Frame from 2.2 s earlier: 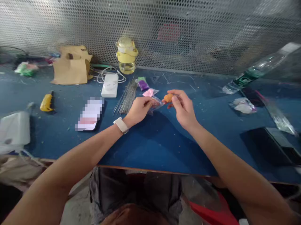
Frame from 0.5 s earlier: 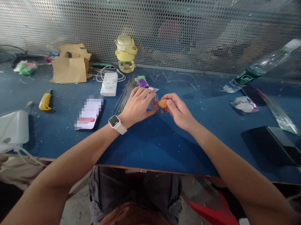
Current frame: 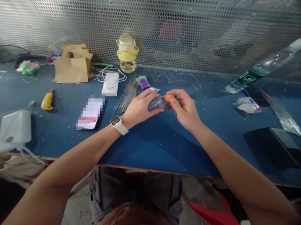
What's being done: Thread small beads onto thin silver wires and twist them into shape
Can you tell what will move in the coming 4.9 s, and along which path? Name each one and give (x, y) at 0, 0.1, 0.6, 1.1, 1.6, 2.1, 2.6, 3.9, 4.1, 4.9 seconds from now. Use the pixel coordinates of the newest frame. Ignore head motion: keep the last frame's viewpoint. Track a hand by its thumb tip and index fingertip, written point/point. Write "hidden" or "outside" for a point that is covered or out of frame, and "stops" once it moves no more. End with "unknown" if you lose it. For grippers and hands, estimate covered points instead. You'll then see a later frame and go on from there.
small clear zip bag: (156, 104) (156, 104) (157, 105) (156, 106) (156, 109) (159, 110) (166, 118) (163, 109) stops
orange bead packet: (168, 98) (168, 99) (165, 102) (159, 104) (157, 108) (162, 102) (164, 109) (163, 104) stops
left hand: (162, 109)/(160, 97) (163, 110)/(161, 98) (163, 111)/(161, 97) (162, 109)/(161, 101) (158, 111)/(165, 101) (161, 105)/(164, 102) (163, 112)/(161, 106) (160, 105)/(166, 99) (160, 107)/(169, 103) (162, 109)/(168, 99)
right hand: (170, 98)/(167, 96) (169, 99)/(166, 95) (168, 98)/(167, 98) (160, 109)/(161, 103) (156, 111)/(157, 107) (164, 104)/(165, 101) (166, 103)/(166, 106) (168, 102)/(165, 96) (165, 106)/(161, 102) (166, 105)/(163, 106)

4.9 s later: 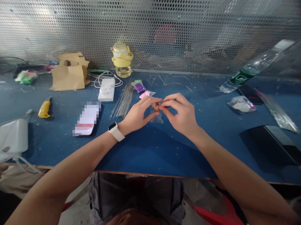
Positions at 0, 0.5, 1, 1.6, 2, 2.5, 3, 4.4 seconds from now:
left hand: (157, 112)/(162, 102) (152, 105)/(156, 99) (156, 109)/(166, 101) (154, 104)/(157, 104) (154, 106)/(159, 104) (152, 106)/(159, 105) (152, 107)/(157, 104) (155, 105)/(156, 106)
right hand: (161, 108)/(158, 109) (154, 113)/(158, 97) (153, 113)/(154, 105) (154, 112)/(152, 102) (151, 117)/(151, 108) (149, 120)/(151, 112) (150, 120)/(150, 111) (158, 104)/(158, 105)

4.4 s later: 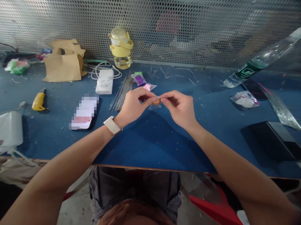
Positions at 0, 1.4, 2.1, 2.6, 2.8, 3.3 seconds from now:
left hand: (156, 98)/(156, 100) (153, 101)/(152, 104) stops
right hand: (159, 97)/(159, 98) (160, 100)/(160, 101) (158, 102)/(159, 106) (159, 102)/(158, 104) (158, 103)/(158, 105) (159, 101)/(161, 102)

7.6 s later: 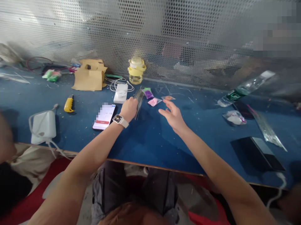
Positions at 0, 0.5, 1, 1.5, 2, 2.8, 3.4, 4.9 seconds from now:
thin silver wire: hidden hidden hidden (164, 108) (167, 109) (163, 118) (158, 113) (155, 98)
thin silver wire: hidden hidden hidden (164, 108) (166, 111) (163, 116) (164, 123) (162, 111)
left hand: (132, 104)/(135, 107) (130, 103)/(131, 105) (128, 99)/(130, 100) (158, 113)/(160, 113) (163, 119)/(162, 121) (165, 114)/(164, 112) (160, 108)/(158, 111) (154, 104)/(153, 104)
right hand: (158, 111)/(162, 102) (157, 116)/(158, 110) (155, 118)/(155, 114) (164, 109)/(160, 106) (163, 110)/(159, 109) (160, 120)/(157, 123) (159, 120)/(157, 119) (166, 112)/(161, 112)

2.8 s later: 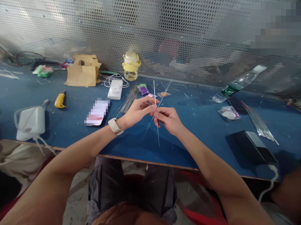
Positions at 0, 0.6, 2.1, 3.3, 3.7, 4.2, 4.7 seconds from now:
thin silver wire: (156, 111) (152, 106) (148, 91) hidden (135, 91) (150, 92) (144, 85)
thin silver wire: (157, 109) (157, 116) (156, 104) (150, 94) (153, 95) (154, 112) (153, 108)
left hand: (158, 107)/(158, 105) (153, 101)/(152, 105) (147, 97)/(146, 97) unknown
right hand: (153, 112)/(150, 116) (152, 112)/(151, 112) (159, 105)/(155, 105) (166, 110)/(166, 100) (177, 98)/(172, 94) (166, 102)/(160, 99) (173, 95)/(163, 97)

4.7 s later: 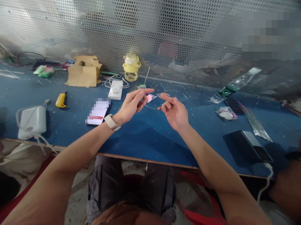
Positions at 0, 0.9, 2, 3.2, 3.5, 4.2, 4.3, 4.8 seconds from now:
thin silver wire: (144, 86) (156, 103) hidden hidden hidden hidden hidden hidden
thin silver wire: (153, 108) (181, 97) (156, 111) (155, 111) (156, 111) stops
left hand: (147, 89)/(154, 93) (150, 111)/(152, 108) (154, 103)/(152, 112) (152, 100)/(149, 111) (151, 102)/(149, 105) (158, 104)/(154, 110) (158, 104)/(149, 111) (160, 107)/(145, 114)
right hand: (173, 96)/(163, 97) (181, 94)/(176, 97) (162, 105)/(160, 108) (159, 107)/(159, 108) (162, 105)/(161, 107) (161, 106)/(162, 109) (162, 105)/(163, 111) (162, 108)/(169, 116)

